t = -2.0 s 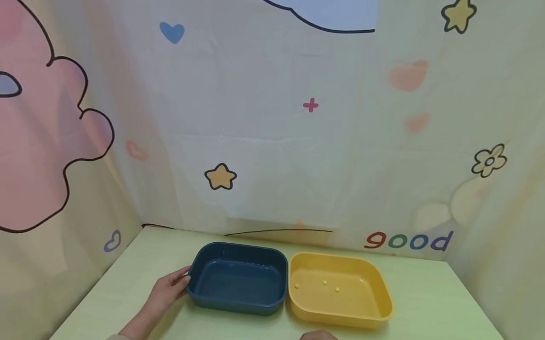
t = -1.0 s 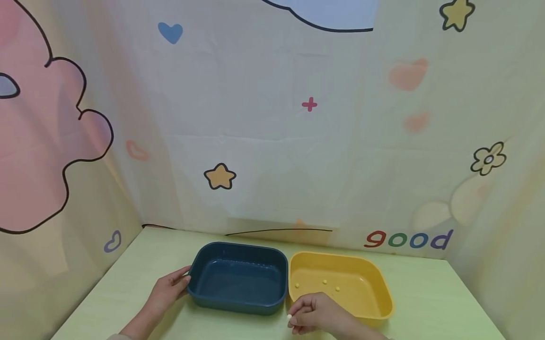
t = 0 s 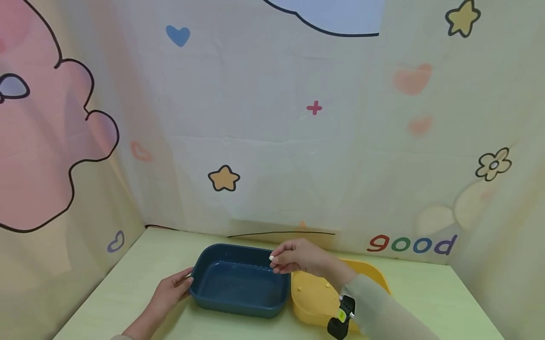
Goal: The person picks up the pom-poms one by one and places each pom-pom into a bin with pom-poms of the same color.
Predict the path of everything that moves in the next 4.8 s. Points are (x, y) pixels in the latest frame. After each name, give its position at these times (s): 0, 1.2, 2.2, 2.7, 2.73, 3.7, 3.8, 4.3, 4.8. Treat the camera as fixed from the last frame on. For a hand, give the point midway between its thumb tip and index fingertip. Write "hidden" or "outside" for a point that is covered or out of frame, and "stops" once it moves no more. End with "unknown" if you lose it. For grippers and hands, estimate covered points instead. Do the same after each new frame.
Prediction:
small white pom-pom: (272, 258) (254, 250) (251, 273) (252, 277) (253, 276) (253, 287) stops
right hand: (275, 254) (260, 247) (255, 267) (257, 270) (257, 271) (257, 267) (257, 265) (257, 250) (267, 260)

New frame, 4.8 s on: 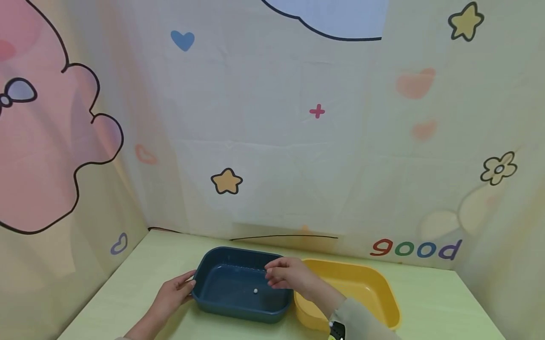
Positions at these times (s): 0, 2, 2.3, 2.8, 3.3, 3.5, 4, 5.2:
large white pom-pom: hidden hidden hidden hidden hidden hidden (294, 321) (270, 256)

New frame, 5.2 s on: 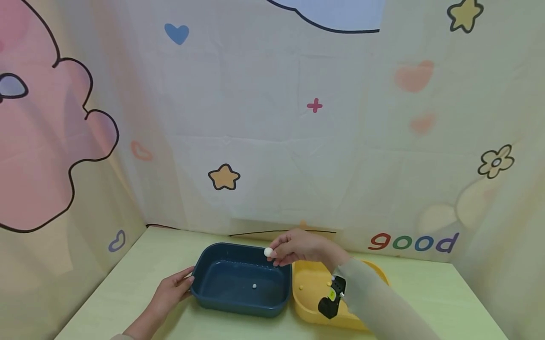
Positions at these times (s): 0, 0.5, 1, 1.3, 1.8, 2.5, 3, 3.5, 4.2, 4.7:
large white pom-pom: (268, 252) (261, 245) (256, 244) (252, 248) (252, 256) (252, 266) stops
right hand: (273, 249) (265, 243) (261, 241) (259, 245) (257, 253) (255, 262) (255, 266) (255, 266) (258, 257) (256, 250)

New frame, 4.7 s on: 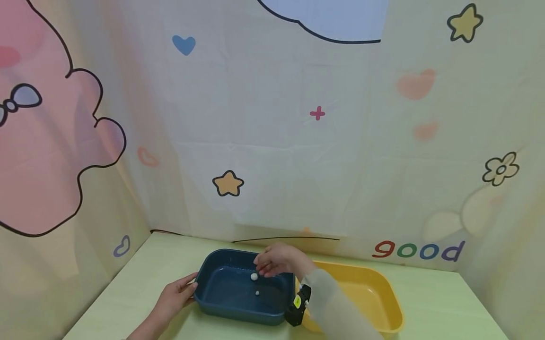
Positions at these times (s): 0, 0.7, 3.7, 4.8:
right hand: (259, 256) (269, 276) (296, 339) (284, 258)

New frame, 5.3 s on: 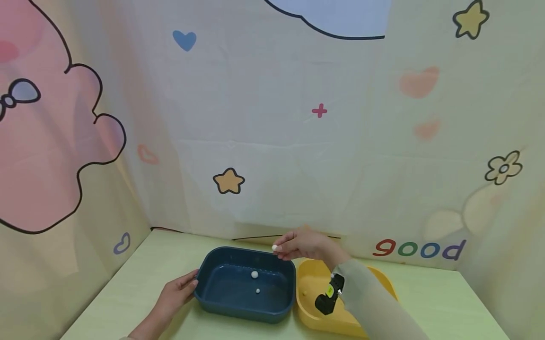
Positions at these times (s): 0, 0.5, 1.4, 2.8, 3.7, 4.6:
medium white pom-pom: (275, 247) (267, 243) (259, 261) (256, 280) (242, 282) (242, 282)
right hand: (278, 244) (270, 239) (263, 256) (260, 274) (260, 267) (275, 275)

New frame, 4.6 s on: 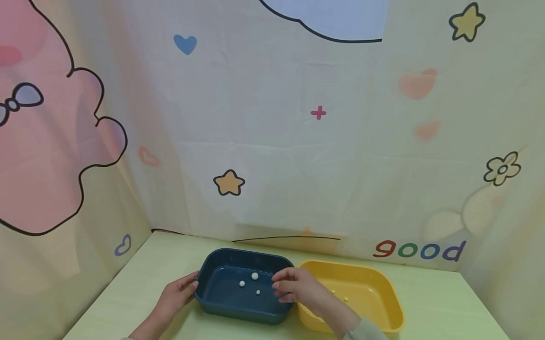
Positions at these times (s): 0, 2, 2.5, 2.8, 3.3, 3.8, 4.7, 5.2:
small yellow pom-pom: hidden hidden hidden hidden (326, 338) (339, 311) (332, 282) (328, 286)

